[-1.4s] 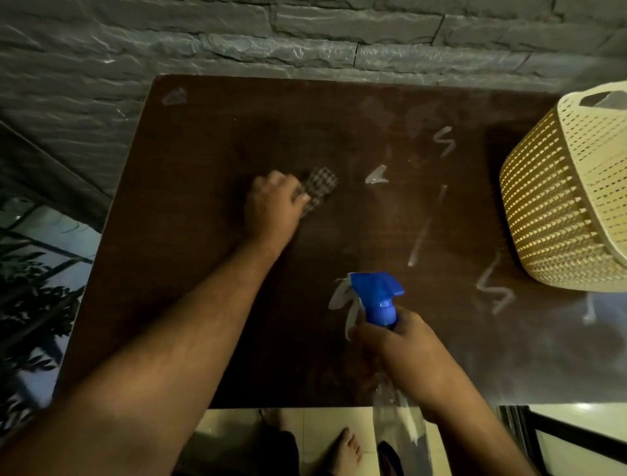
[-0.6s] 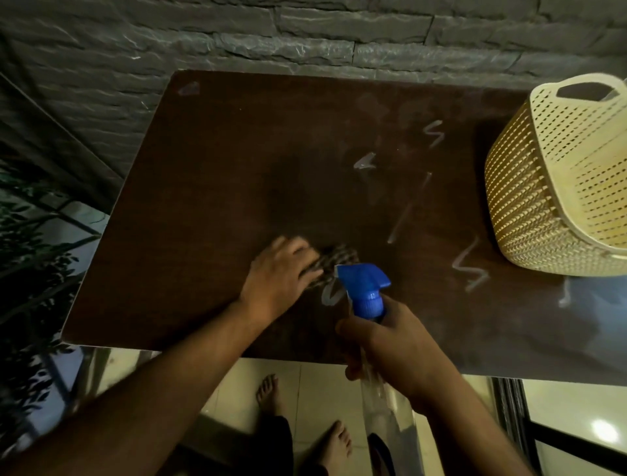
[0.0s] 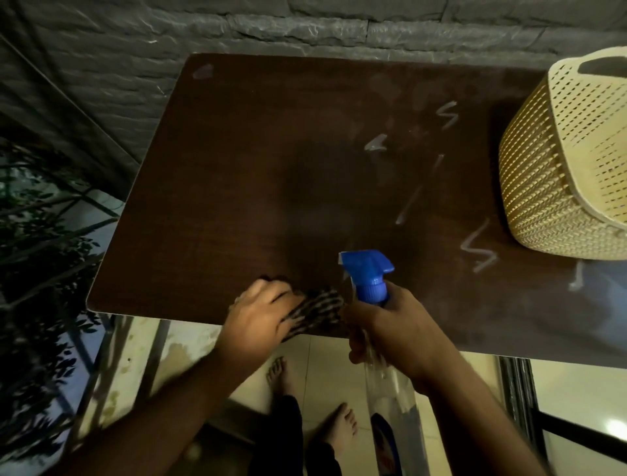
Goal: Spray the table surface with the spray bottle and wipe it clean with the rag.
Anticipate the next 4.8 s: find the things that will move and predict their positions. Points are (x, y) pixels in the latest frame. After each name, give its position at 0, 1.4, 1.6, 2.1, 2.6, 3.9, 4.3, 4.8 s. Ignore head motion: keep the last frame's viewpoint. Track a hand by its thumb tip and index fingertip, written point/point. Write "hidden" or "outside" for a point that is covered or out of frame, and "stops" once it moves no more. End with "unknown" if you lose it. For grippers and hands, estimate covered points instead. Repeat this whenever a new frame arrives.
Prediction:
checkered rag: (308, 312) (349, 247) (352, 330) (358, 282) (374, 247) (263, 76) (321, 77) (357, 64)
clear spray bottle with blue nozzle: (385, 368) (415, 370) (416, 364) (419, 341) (433, 301) (361, 130) (366, 122) (384, 108)
left hand: (294, 315)/(298, 303) (340, 252)/(332, 244) (349, 343)/(355, 322) (347, 280)/(349, 270) (366, 248)/(368, 237) (258, 77)/(251, 75) (315, 81)/(308, 81) (349, 63)/(343, 61)
right hand: (344, 311)/(346, 301) (374, 309)/(377, 299) (377, 306)/(379, 297) (382, 286)/(383, 278) (397, 259)/(398, 249) (335, 108)/(340, 105) (341, 96)/(343, 98) (356, 80)/(359, 85)

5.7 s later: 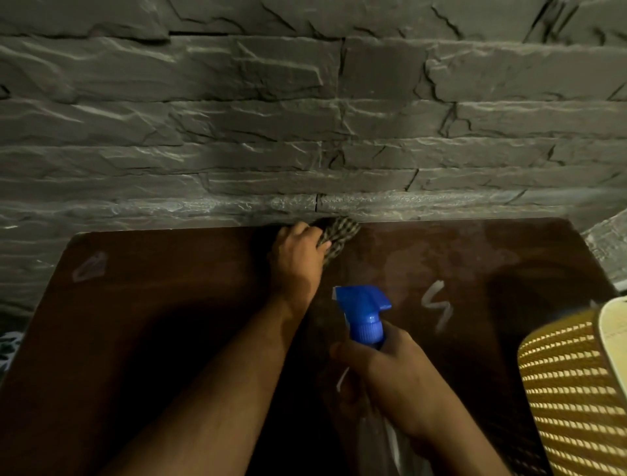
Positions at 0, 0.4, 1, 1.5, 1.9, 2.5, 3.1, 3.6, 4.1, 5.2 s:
checkered rag: (336, 237) (344, 251) (317, 299) (274, 247) (288, 256) (338, 293) (325, 346) (321, 340) (372, 457) (359, 458)
clear spray bottle with blue nozzle: (382, 407) (390, 418) (394, 453) (394, 461) outside outside outside outside outside outside
left hand: (326, 250)/(320, 242) (327, 264)/(322, 254) (301, 286)/(295, 278) (260, 249)/(251, 245) (278, 258)/(270, 250) (327, 295)/(319, 289) (307, 348)/(300, 336) (304, 336)/(295, 327) (356, 464)/(352, 443) outside/(342, 475)
right hand: (332, 353)/(336, 344) (343, 365)/(346, 352) (343, 401)/(347, 383) (339, 394)/(343, 375) (338, 410)/(341, 396) (342, 436)/(347, 425) outside/(363, 472) outside outside outside

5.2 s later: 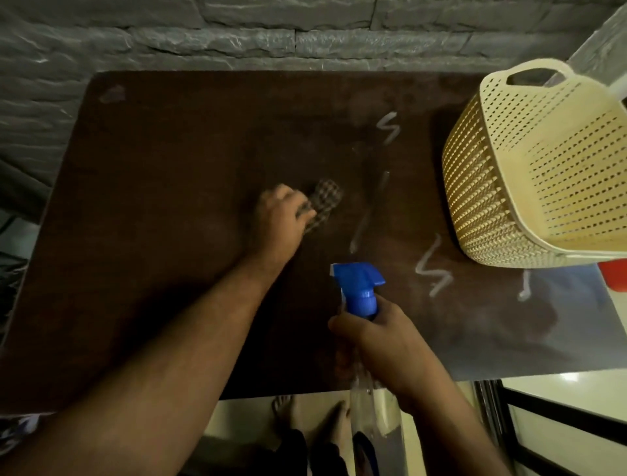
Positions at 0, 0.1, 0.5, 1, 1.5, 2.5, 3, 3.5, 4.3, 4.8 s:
checkered rag: (319, 203) (331, 265) (324, 287) (328, 326) (319, 362) (366, 390) (402, 334) (457, 331) (476, 331) (468, 316)
clear spray bottle with blue nozzle: (370, 380) (373, 392) (394, 444) outside outside outside outside outside outside outside
left hand: (314, 225)/(308, 217) (317, 268)/(315, 258) (311, 296)/(309, 283) (308, 327)/(303, 313) (309, 368)/(305, 351) (362, 388)/(349, 386) (409, 324)/(391, 313) (469, 319)/(437, 304) (497, 309)/(456, 298) (481, 249)/(465, 235)
right hand: (332, 326)/(337, 319) (335, 336)/(337, 330) (352, 377)/(352, 364) (361, 440)/(364, 412) outside/(387, 455) outside outside outside outside outside

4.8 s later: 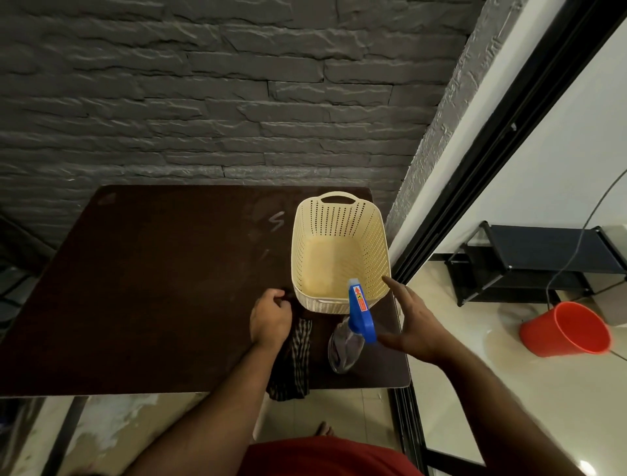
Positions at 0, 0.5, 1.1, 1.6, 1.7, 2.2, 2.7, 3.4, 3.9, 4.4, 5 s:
cream perforated plastic basket: (339, 254) (339, 254) (307, 218) (202, 208) (177, 215) (112, 224) (106, 206) (109, 205) (101, 202) stops
left hand: (280, 297)/(279, 290) (304, 269)/(287, 262) (257, 245)/(262, 227) (128, 231)/(138, 211) (105, 237)/(116, 219) (33, 249)/(44, 227) (26, 222)/(47, 205) (39, 221)/(47, 206) (35, 206)/(34, 201) (69, 224)/(75, 226) (173, 305)/(179, 301)
right hand: (378, 338)/(383, 277) (377, 283)/(387, 269) (348, 246)/(345, 236) (236, 239)/(235, 225) (212, 247)/(210, 238) (138, 248)/(152, 230) (121, 228)/(136, 215) (123, 224)/(126, 212) (110, 211)/(144, 198) (125, 241)/(144, 231) (198, 315)/(214, 299)

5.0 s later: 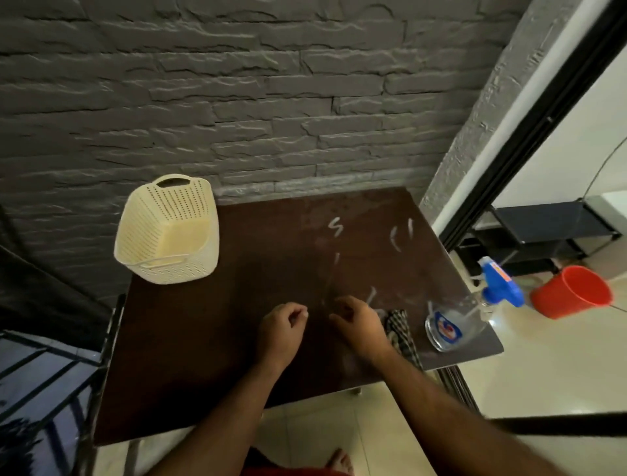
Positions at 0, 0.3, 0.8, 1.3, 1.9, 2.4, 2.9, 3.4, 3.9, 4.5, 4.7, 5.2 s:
checkered rag: (400, 338) (400, 338) (400, 338) (400, 338) (401, 347) (397, 344) (390, 313) (399, 281) (331, 246) (303, 237) (296, 245) (276, 244)
clear spray bottle with blue nozzle: (467, 313) (467, 313) (467, 313) (467, 313) (470, 308) (470, 308) (472, 305) (475, 300) (412, 268) (364, 250) stops
left hand: (304, 311)/(305, 308) (329, 310)/(328, 307) (377, 283)/(375, 279) (423, 286)/(418, 282) (416, 326)/(386, 314) (403, 338)/(381, 322) (392, 298)/(395, 295) (392, 251)/(413, 263) (330, 229)/(344, 234) (299, 222)/(312, 226) (291, 228)/(306, 233) (278, 222)/(279, 227)
right hand: (332, 317)/(336, 300) (351, 314)/(356, 297) (412, 223)/(417, 210) (498, 249)/(485, 245) (495, 328)/(471, 273) (480, 321)/(466, 263) (467, 303)/(460, 275) (455, 287)/(457, 264) (386, 239)/(387, 223) (344, 219)/(346, 212) (345, 222)/(347, 213) (339, 218)/(340, 215)

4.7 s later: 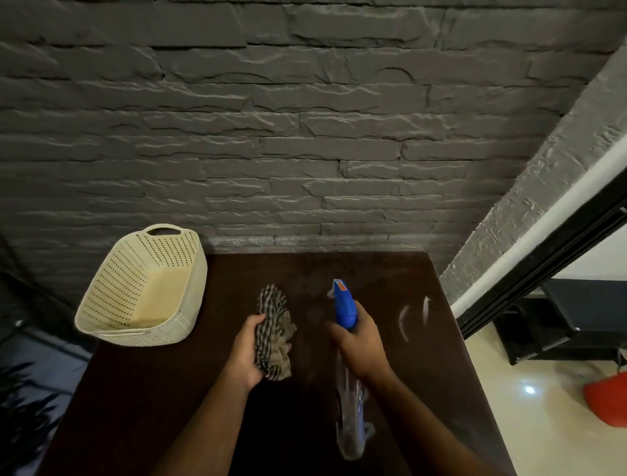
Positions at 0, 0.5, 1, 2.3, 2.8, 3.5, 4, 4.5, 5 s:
checkered rag: (274, 332) (254, 324) (239, 283) (280, 253) (301, 272) (311, 255) (328, 272) (322, 283) (328, 294)
clear spray bottle with blue nozzle: (349, 373) (348, 364) (330, 330) (334, 320) (342, 312) (345, 317) (350, 325) (347, 336) (345, 350)
left hand: (267, 315)/(286, 319) (253, 305)/(257, 306) (239, 268)/(236, 270) (285, 251)/(275, 253) (300, 274)/(296, 269) (312, 263)/(307, 258) (324, 275)/(321, 272) (312, 286)/(311, 282) (320, 298)/(320, 294)
right hand: (326, 327)/(331, 314) (325, 313)/(328, 307) (307, 288)/(309, 286) (311, 293)/(314, 297) (318, 286)/(320, 288) (322, 291)/(324, 293) (326, 298)/(328, 299) (323, 307)/(324, 306) (322, 322)/(324, 319)

